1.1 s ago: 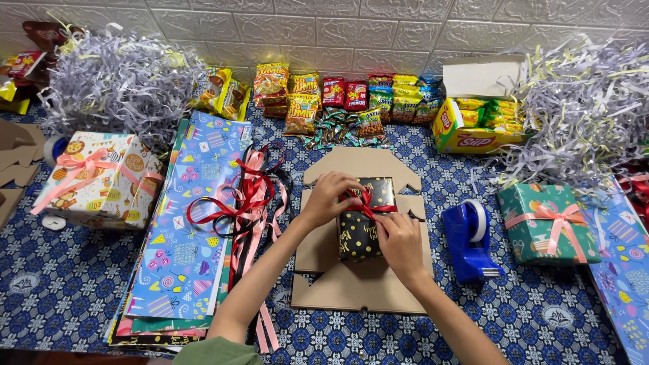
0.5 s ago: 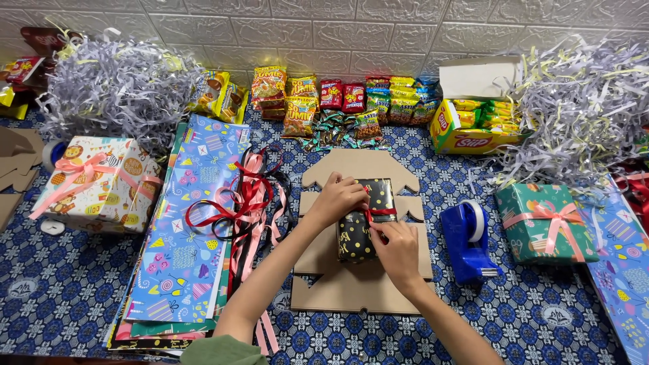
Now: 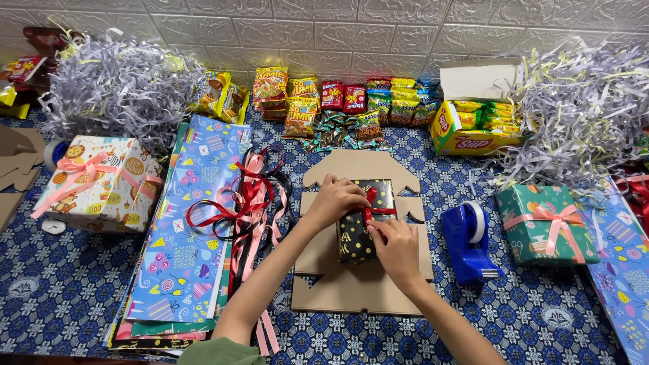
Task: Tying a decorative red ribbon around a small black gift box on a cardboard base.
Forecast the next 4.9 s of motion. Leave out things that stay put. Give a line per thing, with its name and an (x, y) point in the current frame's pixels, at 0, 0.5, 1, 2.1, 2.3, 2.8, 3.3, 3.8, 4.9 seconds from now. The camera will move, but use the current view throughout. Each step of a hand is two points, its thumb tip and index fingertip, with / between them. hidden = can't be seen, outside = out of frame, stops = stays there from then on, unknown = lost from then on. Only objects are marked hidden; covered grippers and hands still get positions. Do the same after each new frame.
black polka-dot gift box: (366, 221) (366, 221) (366, 221) (366, 221) (366, 221) (367, 221) (369, 222) (384, 240) (571, 341)
red ribbon bow: (368, 210) (364, 208) (362, 203) (362, 203) (362, 204) (362, 206) (364, 208) (379, 224) (573, 326)
left hand: (366, 204)/(364, 204) (364, 208)/(363, 194) (341, 211)/(334, 202) (339, 212)/(335, 204) (328, 209)/(325, 200) (336, 225)/(332, 211) (342, 231)/(333, 213) (354, 253)/(344, 232) outside/(520, 313)
right hand: (367, 228)/(369, 224) (387, 203)/(375, 194) (386, 202)/(376, 194) (388, 198)/(382, 182) (406, 202)/(414, 179) (394, 231)/(400, 214) (388, 233)/(401, 214) (410, 253)/(413, 231) outside/(602, 338)

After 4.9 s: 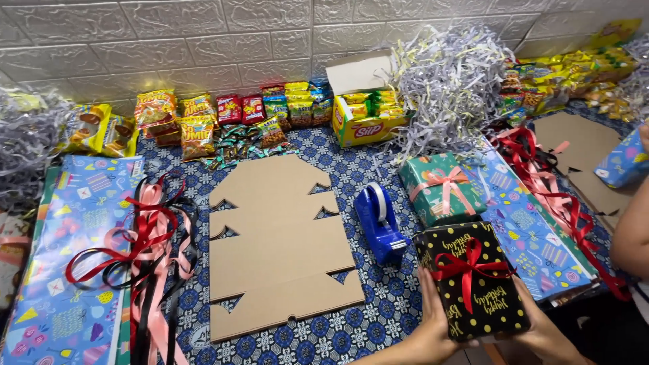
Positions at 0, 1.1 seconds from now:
black polka-dot gift box: (469, 281) (468, 257)
red ribbon bow: (469, 267) (466, 242)
left hand: (484, 344)/(424, 270) (484, 303)/(436, 260)
right hand: (495, 328)/(498, 269) (495, 292)/(516, 266)

